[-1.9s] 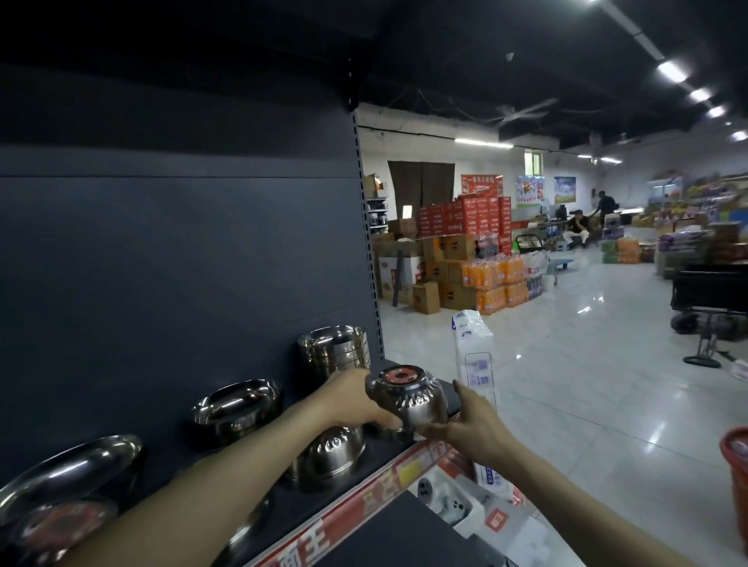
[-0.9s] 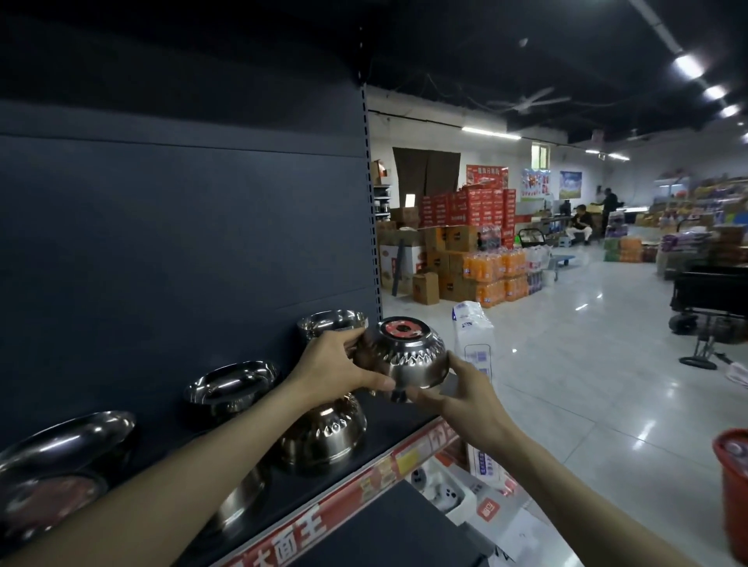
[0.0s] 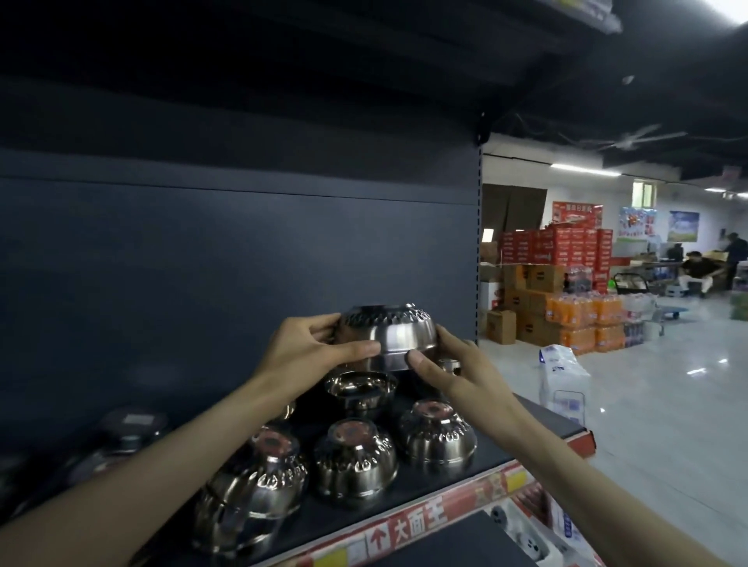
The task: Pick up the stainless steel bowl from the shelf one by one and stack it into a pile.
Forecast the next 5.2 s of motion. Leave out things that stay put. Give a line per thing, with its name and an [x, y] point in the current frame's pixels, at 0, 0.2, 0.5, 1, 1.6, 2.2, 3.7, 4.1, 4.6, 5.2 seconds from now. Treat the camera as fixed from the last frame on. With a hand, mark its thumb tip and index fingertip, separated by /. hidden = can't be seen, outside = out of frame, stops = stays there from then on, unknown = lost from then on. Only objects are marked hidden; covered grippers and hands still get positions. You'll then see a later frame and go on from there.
stainless steel bowl with red sticker: [387, 337] [372, 341] [373, 343] [379, 333] [372, 355] [355, 357] [369, 346] [360, 361] [360, 371] [360, 379]
left hand: [377, 356]/[368, 323] [362, 358]/[353, 322] [362, 362]/[349, 325] [365, 404]/[335, 294] [347, 414]/[326, 299] [342, 360]/[333, 357] [354, 352]/[354, 338] [346, 373]/[350, 357] [342, 391]/[342, 380] [346, 384]/[341, 385]
right hand: [412, 353]/[407, 338] [405, 354]/[396, 338] [408, 362]/[402, 329] [434, 325]/[410, 352] [431, 314]/[410, 365] [398, 342]/[383, 358] [384, 349]/[391, 351] [371, 371]/[381, 370] [370, 383]/[383, 382] [374, 390]/[397, 394]

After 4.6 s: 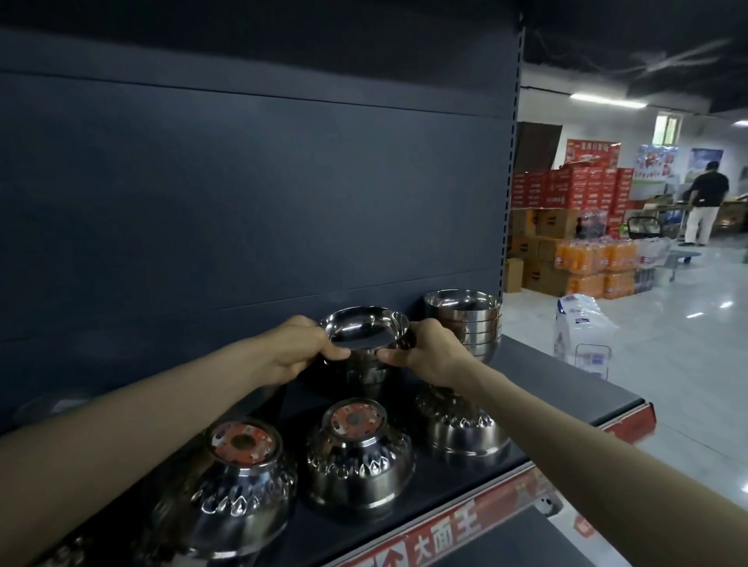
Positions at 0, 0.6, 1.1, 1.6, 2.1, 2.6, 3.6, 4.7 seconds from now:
stainless steel bowl with red sticker: [236, 477] [236, 477] [236, 477] [236, 477] [236, 477] [230, 476] [312, 393] [511, 337]
left hand: [342, 362]/[341, 347] [347, 354]/[340, 354] [355, 345]/[341, 308] [388, 395]/[382, 347] [200, 512]/[233, 418] outside/[213, 445] [272, 494]/[292, 346] [557, 417]/[462, 268]
right hand: [377, 352]/[392, 349] [382, 360]/[410, 363] [413, 361]/[422, 372] [436, 405]/[431, 382] [284, 471]/[316, 404] outside/[272, 404] [312, 501]/[327, 388] [553, 404]/[570, 284]

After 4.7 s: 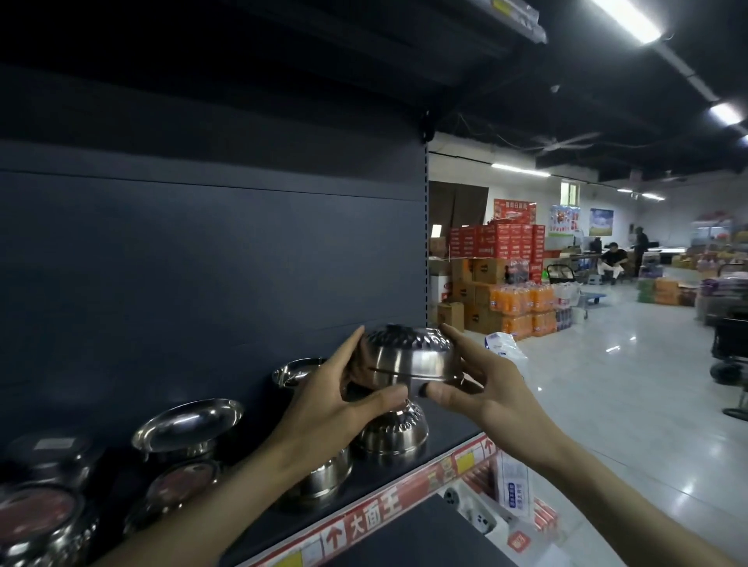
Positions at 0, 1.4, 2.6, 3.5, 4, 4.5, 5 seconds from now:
stainless steel bowl with red sticker: [407, 357] [401, 359] [406, 331] [400, 327] [398, 338] [400, 333] [401, 340]
left hand: [414, 391]/[372, 314] [390, 386]/[381, 347] [395, 340]/[392, 330] [388, 337]/[385, 324] [389, 349]/[384, 341] [372, 350]/[368, 334] [356, 372]/[359, 352]
right hand: [421, 390]/[439, 322] [428, 345]/[413, 350] [420, 321]/[424, 320] [411, 321]/[407, 321] [410, 337]/[422, 330] [409, 326]/[408, 328] [395, 344]/[390, 339]

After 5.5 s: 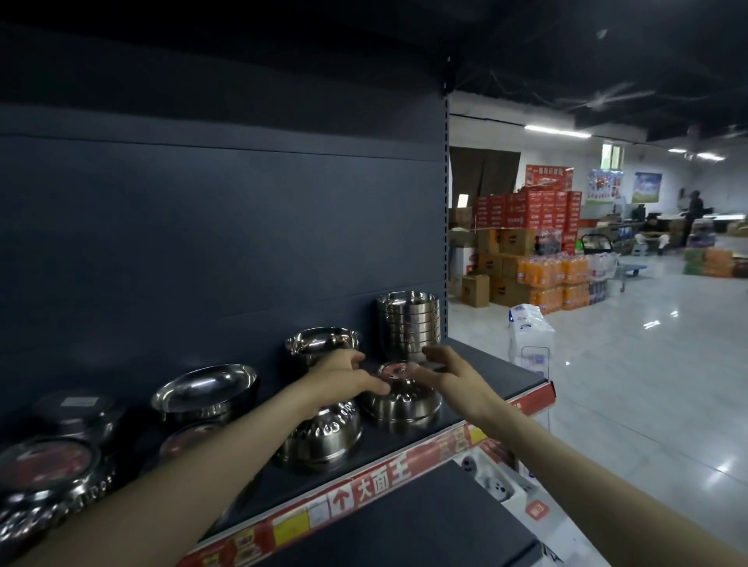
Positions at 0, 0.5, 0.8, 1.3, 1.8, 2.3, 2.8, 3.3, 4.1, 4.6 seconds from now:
stainless steel bowl with red sticker: [403, 394] [405, 394] [406, 385] [409, 340] [411, 297] [421, 276] [420, 297] [413, 299] [419, 314] [418, 272]
left hand: [391, 391]/[365, 352] [391, 423]/[368, 397] [394, 421]/[375, 390] [405, 368]/[395, 344] [404, 300]/[370, 266] [427, 324]/[374, 253] [406, 354]/[363, 248] [418, 355]/[395, 271] [411, 309]/[390, 324] [416, 263]/[398, 262]
right hand: [409, 365]/[420, 349] [407, 429]/[418, 383] [410, 422]/[420, 377] [419, 369]/[426, 330] [440, 312]/[440, 298] [458, 282]/[459, 256] [478, 252]/[450, 297] [489, 256]/[441, 273] [448, 302]/[442, 309] [437, 268]/[436, 273]

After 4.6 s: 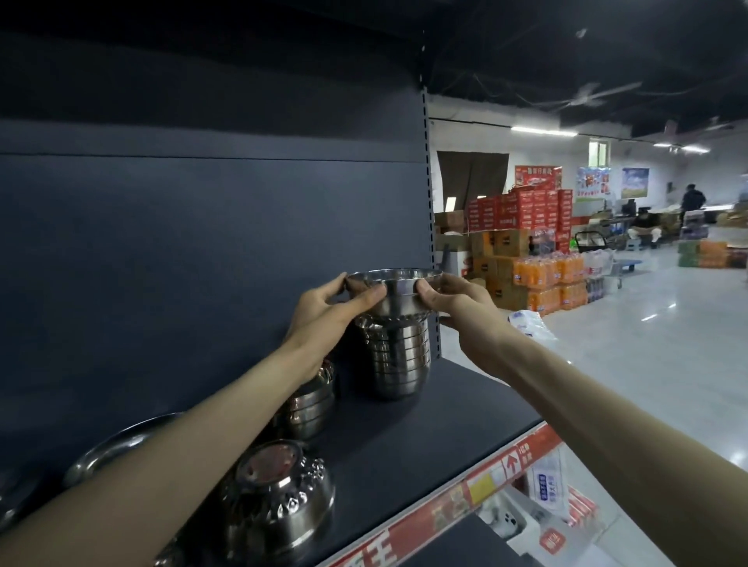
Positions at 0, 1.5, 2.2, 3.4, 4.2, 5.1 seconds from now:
stainless steel bowl with red sticker: [395, 293] [393, 321] [384, 318] stops
stainless steel bowl with red sticker: [277, 493] [277, 493] [277, 493] [283, 490] [349, 353] [404, 324]
left hand: [390, 285]/[372, 282] [386, 327]/[384, 324] [282, 372]/[270, 339] [250, 560]/[252, 493] [329, 399]/[319, 351] [363, 429]/[333, 296]
right hand: [419, 287]/[418, 293] [404, 316]/[411, 312] [312, 363]/[335, 332] [289, 548]/[297, 468] [361, 395]/[371, 345] [447, 311]/[423, 340]

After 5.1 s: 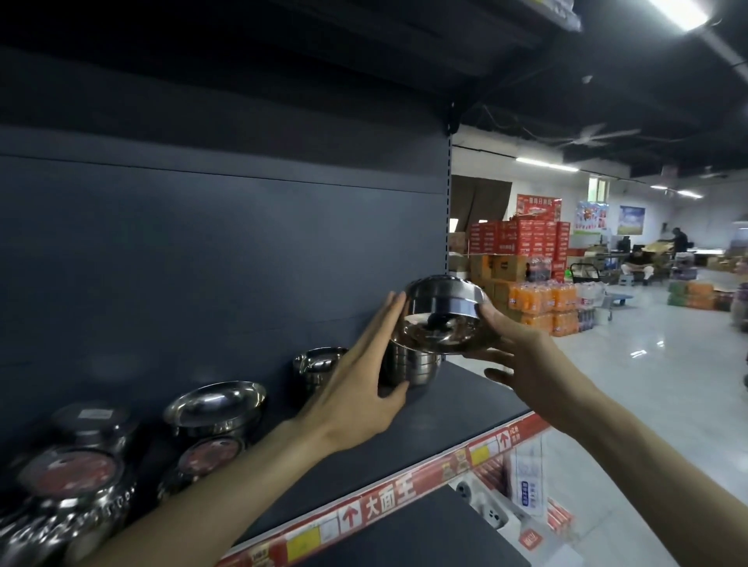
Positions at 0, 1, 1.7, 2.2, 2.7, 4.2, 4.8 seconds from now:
stainless steel bowl with red sticker: [444, 314] [422, 348] [424, 354] [424, 337] [425, 292] [418, 312] [412, 314]
left hand: [411, 384]/[402, 292] [407, 344]/[408, 327] [410, 348]/[401, 349] [412, 341]/[407, 327] [393, 284]/[404, 284] [397, 302]/[409, 303] [351, 334]/[344, 322]
right hand: [477, 306]/[458, 325] [457, 319]/[440, 339] [447, 348]/[449, 361] [440, 341]/[445, 342] [436, 294]/[442, 283] [430, 334]/[422, 317] [389, 337]/[388, 326]

